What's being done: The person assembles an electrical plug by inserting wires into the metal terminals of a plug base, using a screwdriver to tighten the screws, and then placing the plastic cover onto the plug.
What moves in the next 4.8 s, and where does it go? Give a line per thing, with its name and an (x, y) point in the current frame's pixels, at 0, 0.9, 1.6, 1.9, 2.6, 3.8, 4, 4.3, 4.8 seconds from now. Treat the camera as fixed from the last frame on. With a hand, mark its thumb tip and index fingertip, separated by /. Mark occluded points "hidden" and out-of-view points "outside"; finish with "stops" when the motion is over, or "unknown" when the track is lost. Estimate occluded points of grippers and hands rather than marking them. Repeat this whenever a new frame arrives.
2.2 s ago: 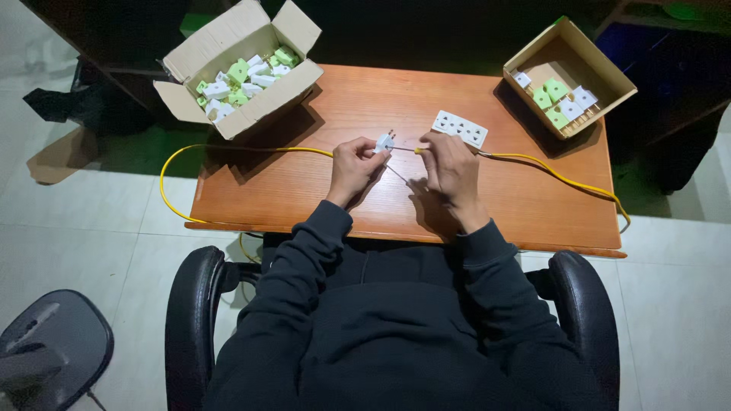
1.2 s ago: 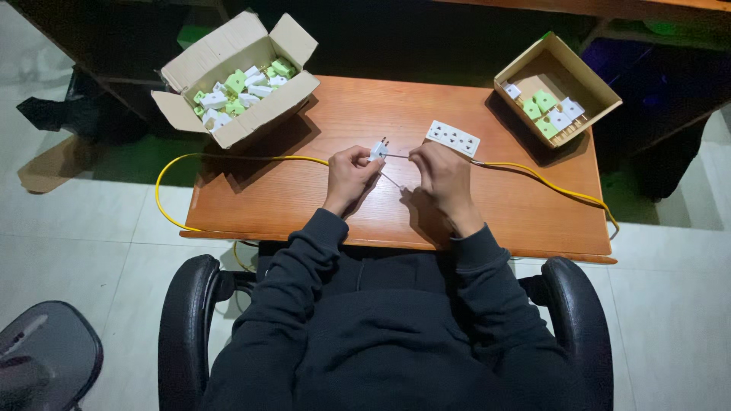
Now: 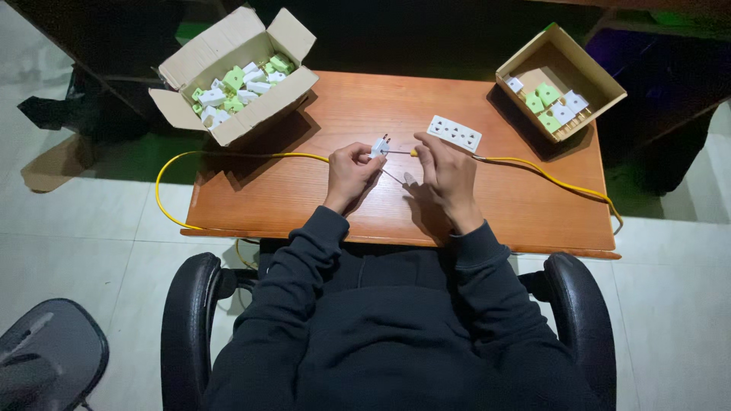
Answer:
yellow and red screwdriver: (415, 153) (415, 153) (414, 151) (414, 152) (417, 149) (407, 142) (404, 141) stops
right hand: (421, 149)/(416, 135) (423, 154)/(415, 133) (421, 166)/(411, 128) (416, 165)/(408, 131) (421, 149)/(417, 133) (388, 159)/(394, 155) (394, 152)/(395, 139) (388, 163)/(385, 147) (393, 162)/(390, 146)

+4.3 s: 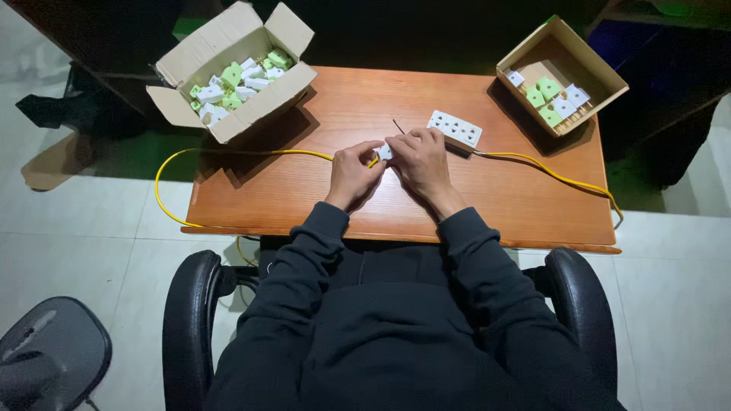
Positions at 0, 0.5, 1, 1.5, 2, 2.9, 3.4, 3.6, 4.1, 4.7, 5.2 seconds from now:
yellow and red screwdriver: (404, 134) (403, 133) (406, 136) (406, 136) (407, 138) (419, 149) (408, 152) (407, 154) (406, 157) (405, 159) (411, 159)
white plug cover: (385, 151) (387, 152) (398, 143) hidden hidden (400, 150) stops
brass plug pin: hidden hidden (386, 151) (388, 150) (376, 142) (354, 127) (365, 129) (366, 131) (369, 133) (367, 137) (372, 140)
brass plug pin: hidden hidden (384, 161) (388, 162) (380, 153) (365, 136) (372, 140) (377, 139) (379, 144) (379, 147) (382, 150)
left hand: (385, 165)/(384, 143) (379, 164)/(382, 148) (376, 170)/(371, 146) (379, 166)/(371, 145) (374, 166)/(372, 147) (364, 140)/(354, 136) (363, 137)/(360, 131) (368, 140)/(364, 132) (368, 145)/(366, 135) (372, 150)/(366, 138) (367, 143)/(369, 140)
right hand: (389, 159)/(386, 142) (394, 158)/(391, 142) (399, 156)/(405, 139) (394, 160)/(390, 140) (397, 156)/(390, 153) (422, 161)/(424, 142) (412, 158)/(407, 146) (409, 160)/(405, 150) (409, 162)/(404, 151) (409, 163)/(403, 155) (417, 156)/(413, 152)

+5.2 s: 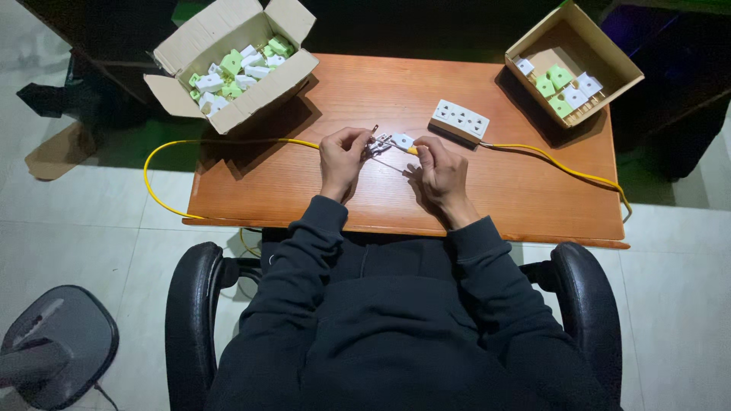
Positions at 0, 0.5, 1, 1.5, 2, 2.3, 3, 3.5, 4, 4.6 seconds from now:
yellow and red screwdriver: (413, 151) (411, 154) (412, 152) (415, 149) (416, 148) (417, 148) (413, 150) (439, 136) (401, 147) (403, 123)
brass plug pin: (373, 130) (369, 133) (369, 133) (372, 134) (373, 134) (374, 136) (373, 136) (378, 138) (388, 142) (394, 123)
left hand: (368, 134)/(371, 130) (371, 139)/(373, 135) (370, 136)/(373, 134) (375, 140)/(378, 137) (378, 141)/(379, 139) (377, 141)/(378, 138) (377, 142)/(378, 139) (379, 145)/(382, 141) (382, 150)/(385, 140) (380, 164)/(381, 141)
right hand: (420, 147)/(415, 143) (417, 151)/(411, 143) (413, 153)/(413, 141) (418, 147)/(415, 136) (415, 148)/(413, 133) (413, 153)/(413, 130) (415, 148)/(410, 144) (445, 135)/(437, 132) (396, 151)/(392, 145) (406, 130)/(408, 125)

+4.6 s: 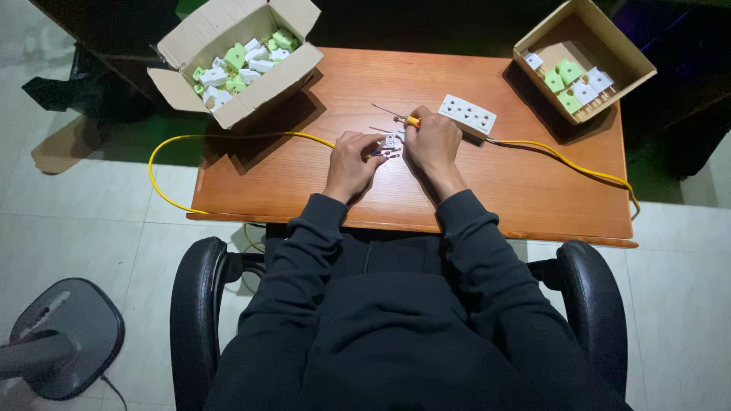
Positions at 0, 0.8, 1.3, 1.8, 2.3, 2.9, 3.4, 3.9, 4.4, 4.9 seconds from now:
yellow and red screwdriver: (408, 119) (418, 161) (412, 162) (415, 163) (420, 156) stops
brass plug pin: (387, 150) (382, 132) (378, 132) (379, 134) (376, 138) stops
left hand: (384, 160)/(385, 137) (382, 144)/(379, 131) (379, 144)/(377, 136) (376, 138)/(377, 133) (377, 144)/(377, 140) stops
right hand: (411, 126)/(412, 120) (422, 161)/(416, 158) (413, 165)/(410, 161) (416, 162)/(412, 158) (437, 144)/(427, 139) (430, 153)/(425, 147) (420, 154)/(414, 152) (418, 159)/(416, 151) (432, 151)/(420, 147) (422, 154)/(416, 148)

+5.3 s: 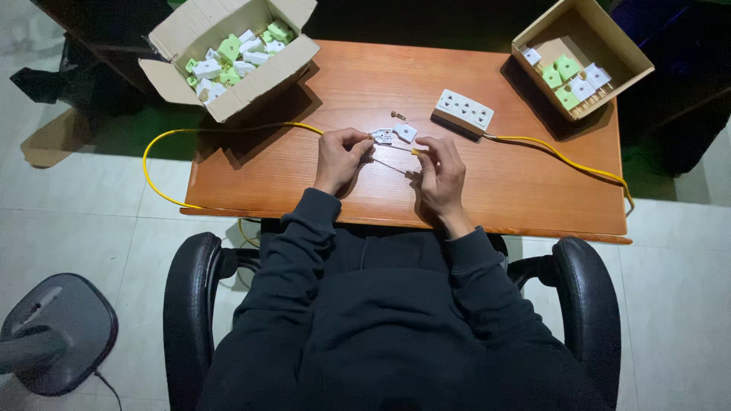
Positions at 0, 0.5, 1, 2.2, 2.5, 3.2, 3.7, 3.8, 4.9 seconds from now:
yellow and red screwdriver: (416, 152) (414, 151) (413, 152) (396, 114) (393, 99) (389, 134) (389, 140) stops
left hand: (374, 142)/(374, 138) (374, 141)/(374, 137) (374, 143)/(375, 140) (376, 144)/(377, 132) (375, 143)/(372, 133) (370, 139)/(357, 123) (371, 144)/(364, 124) stops
right hand: (418, 150)/(416, 139) (417, 153)/(412, 142) (416, 153)/(411, 149) (397, 124)/(395, 117) (395, 105)/(397, 104) (370, 142)/(368, 135) (378, 146)/(376, 139) (381, 149)/(375, 145) (384, 141)/(375, 133)

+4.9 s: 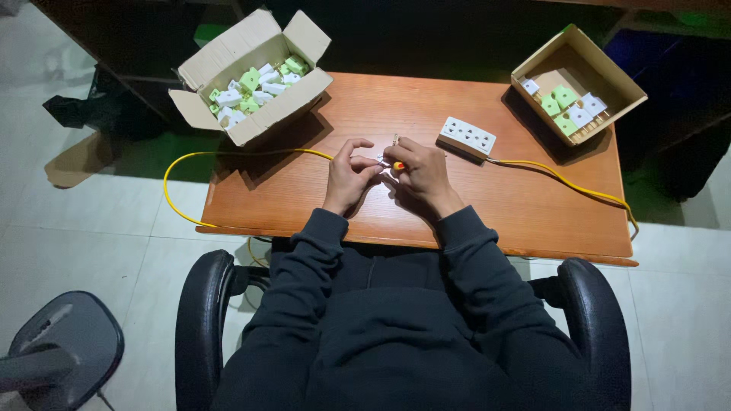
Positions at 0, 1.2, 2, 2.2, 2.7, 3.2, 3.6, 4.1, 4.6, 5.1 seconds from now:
yellow and red screwdriver: (396, 166) (425, 163) (462, 176) (461, 176) (460, 176) (452, 165) (450, 179) stops
brass plug pin: hidden hidden hidden hidden hidden (392, 129) (403, 166) (403, 174) stops
left hand: (379, 170)/(372, 146) (395, 147)/(400, 135) (387, 149)/(395, 136) (395, 144)/(396, 137) (386, 147)/(385, 136) (385, 138)/(389, 126) (395, 160)/(402, 157) (399, 167)/(410, 160) (406, 174)/(400, 166) (406, 175)/(401, 165)
right hand: (392, 164)/(384, 157) (420, 155)/(421, 145) (422, 174)/(432, 168) (421, 174)/(430, 169) (419, 183)/(422, 173) (438, 173)/(440, 154) (458, 182)/(472, 166) (457, 176)/(467, 165) (467, 179)/(477, 167) (464, 180)/(473, 166)

